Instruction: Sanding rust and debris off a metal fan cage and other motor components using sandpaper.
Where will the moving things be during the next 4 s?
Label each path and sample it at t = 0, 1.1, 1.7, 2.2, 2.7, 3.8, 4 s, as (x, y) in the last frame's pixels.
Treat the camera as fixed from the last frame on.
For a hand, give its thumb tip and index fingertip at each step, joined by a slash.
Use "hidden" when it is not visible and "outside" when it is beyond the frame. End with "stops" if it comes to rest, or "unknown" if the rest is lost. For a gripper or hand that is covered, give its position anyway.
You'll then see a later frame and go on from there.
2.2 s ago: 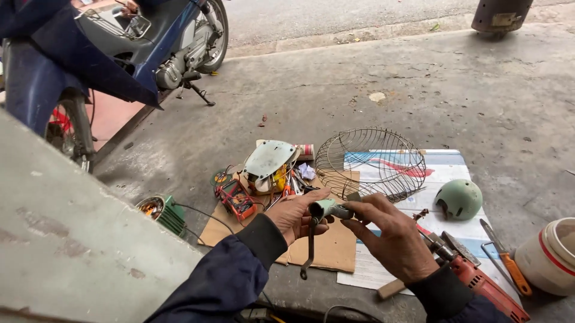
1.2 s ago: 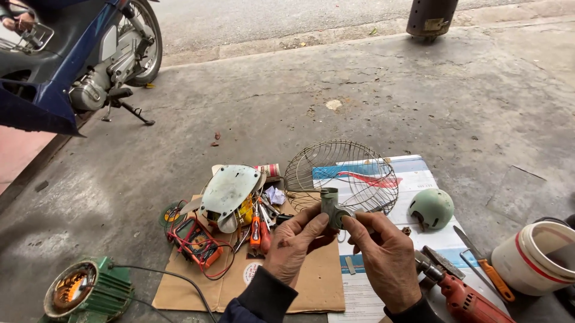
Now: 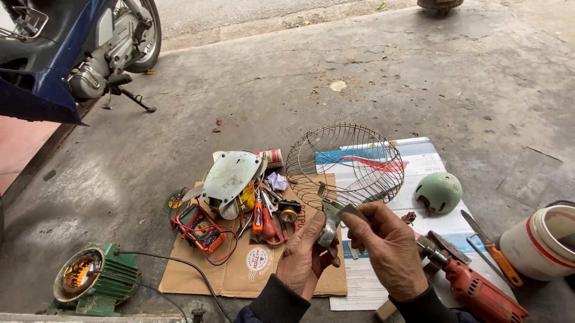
pale green metal fan joint: (330, 224) (333, 239) (331, 236) (332, 234) (334, 228) (341, 233) (346, 233)
left hand: (318, 216)/(332, 228) (322, 228)/(338, 237) (318, 227)/(340, 230) (317, 224)/(341, 230) (320, 221)/(340, 227) (328, 220)/(348, 232) (334, 222)/(353, 233)
right hand: (350, 224)/(350, 223) (342, 227)/(341, 228) (349, 227)/(354, 227) (349, 225)/(354, 224) (362, 217)/(352, 212) (360, 222)/(354, 225) (363, 218)/(359, 226)

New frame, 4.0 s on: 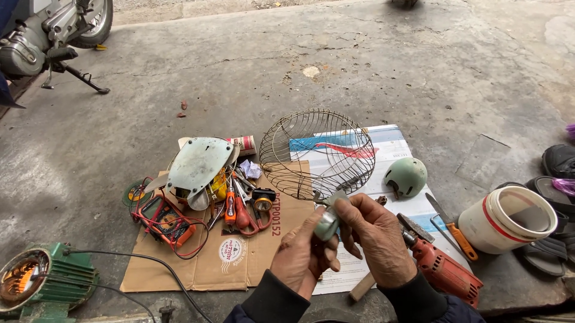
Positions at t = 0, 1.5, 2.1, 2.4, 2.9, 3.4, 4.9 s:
pale green metal fan joint: (327, 223) (314, 232) (302, 288) (303, 319) (293, 316) (299, 319) (304, 322)
small piece of sandpaper: (338, 199) (335, 218) (321, 278) (316, 301) (324, 321) (317, 306) (318, 295)
left hand: (315, 212)/(333, 223) (308, 245)/(303, 220) (280, 294)/(296, 282) (281, 321)/(300, 302) outside/(285, 309) outside/(289, 309) outside/(302, 311)
right hand: (345, 207)/(340, 216) (339, 220)/(332, 230) (324, 267)/(317, 279) (315, 296)/(310, 283) outside/(328, 309) (320, 305)/(323, 294) (318, 303)/(322, 306)

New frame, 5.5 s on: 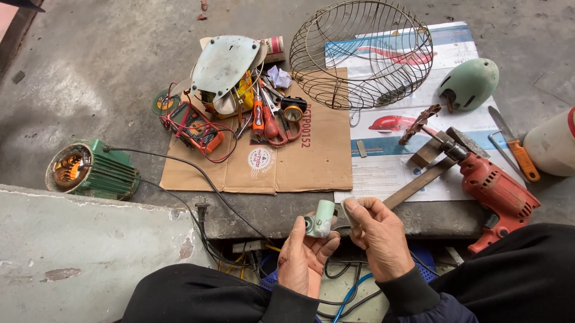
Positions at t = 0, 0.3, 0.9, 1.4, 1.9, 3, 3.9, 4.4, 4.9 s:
small piece of sandpaper: (348, 209) (333, 224) (334, 229) (340, 211) (328, 238) (347, 217) (344, 227) stops
left hand: (298, 221)/(318, 213) (299, 222)/(315, 220) (303, 222)/(315, 215) (305, 221)/(318, 216) (303, 220)/(309, 210) (314, 227)/(320, 218) stops
right hand: (354, 205)/(353, 208) (339, 222)/(340, 225) (332, 224)/(339, 228) (341, 214)/(345, 218) (332, 238)/(335, 241) (348, 218)/(346, 223) (345, 229)/(346, 232) (349, 227)/(348, 227) (343, 231)/(345, 229)

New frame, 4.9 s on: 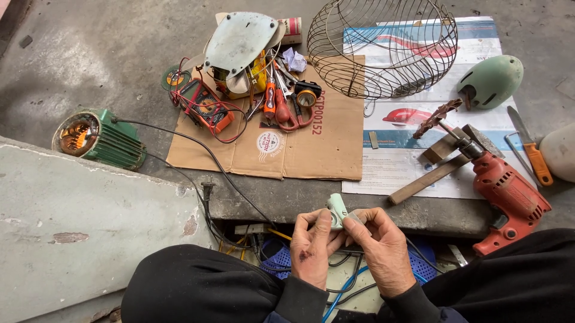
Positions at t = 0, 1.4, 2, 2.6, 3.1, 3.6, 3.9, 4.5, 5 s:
pale green metal fan joint: (336, 212) (343, 209) (343, 210) (339, 210) (338, 209) (336, 211) (334, 210) (337, 202) (310, 154)
small piece of sandpaper: (353, 221) (365, 217) (364, 217) (361, 218) (359, 221) (359, 225) (364, 226) (362, 225) (431, 144)
left hand: (326, 218)/(326, 215) (330, 218)/(335, 216) (332, 220)/(336, 216) (327, 218)/(333, 216) (325, 218)/(330, 216) (326, 223)/(328, 219) (322, 220)/(326, 217) (335, 216)/(325, 199) (316, 159)/(311, 150)
right hand: (350, 225)/(352, 223) (355, 220)/(357, 220) (354, 219)/(358, 220) (355, 224)/(354, 215) (358, 225)/(356, 219) (348, 226)/(348, 222) (348, 226)/(347, 219) (346, 224)/(349, 221) (419, 143)/(413, 147)

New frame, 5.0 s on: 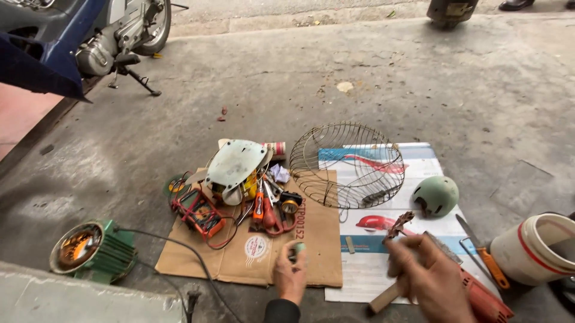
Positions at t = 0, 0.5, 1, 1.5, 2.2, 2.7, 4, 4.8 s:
pale green metal fan joint: (297, 251) (240, 246) (234, 255) stops
small piece of sandpaper: (406, 249) (441, 212) (413, 220) (450, 199) (389, 234) (348, 215) (334, 205) (334, 202)
wire fan cage: (347, 165) (347, 165) (349, 159) (353, 143) (326, 225) (310, 232) (325, 231) (331, 229)
left hand: (303, 253)/(298, 243) (245, 245)/(233, 241) (313, 179)/(286, 189) (310, 174)/(279, 168) (288, 230)/(241, 190) (295, 241)/(261, 206) (336, 245)/(300, 199) (335, 247)/(302, 201)
right hand: (395, 248)/(391, 250) (431, 211)/(427, 209) (410, 229)/(408, 218) (445, 203)/(444, 198) (386, 238)/(380, 228) (347, 225)/(348, 206) (341, 228)/(333, 213) (340, 224)/(333, 205)

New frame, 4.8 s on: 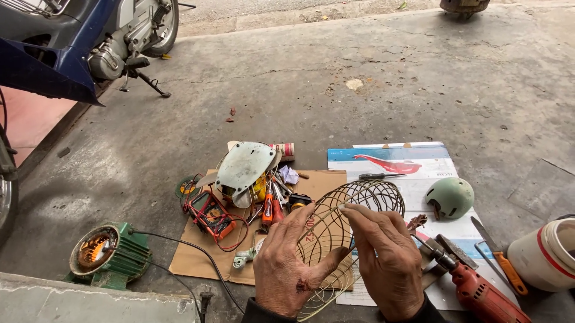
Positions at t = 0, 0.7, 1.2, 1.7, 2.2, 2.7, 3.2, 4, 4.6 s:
small piece of sandpaper: (344, 208) (346, 212) (386, 233) (400, 230) (409, 242) (393, 230) (393, 232) (374, 218) hidden
wire fan cage: (343, 240) (346, 241) (357, 246) (354, 259) (354, 259) (337, 254) (313, 263) (309, 249) (307, 233)
left hand: (346, 253)/(311, 207) (352, 254)/(313, 208) (369, 285)/(324, 218) (382, 299)/(341, 235) (373, 299)/(332, 234) (343, 297)/(298, 233) (346, 292)/(321, 223) (331, 285)/(318, 219) (317, 264)/(302, 205)
right hand: (350, 230)/(344, 211) (350, 226)/(348, 209) (374, 236)/(375, 235) (384, 238)/(387, 243) (395, 249)/(396, 249) (387, 236)/(377, 231) (388, 242)/(392, 226) (371, 240)/(376, 215) (317, 252)/(321, 227)

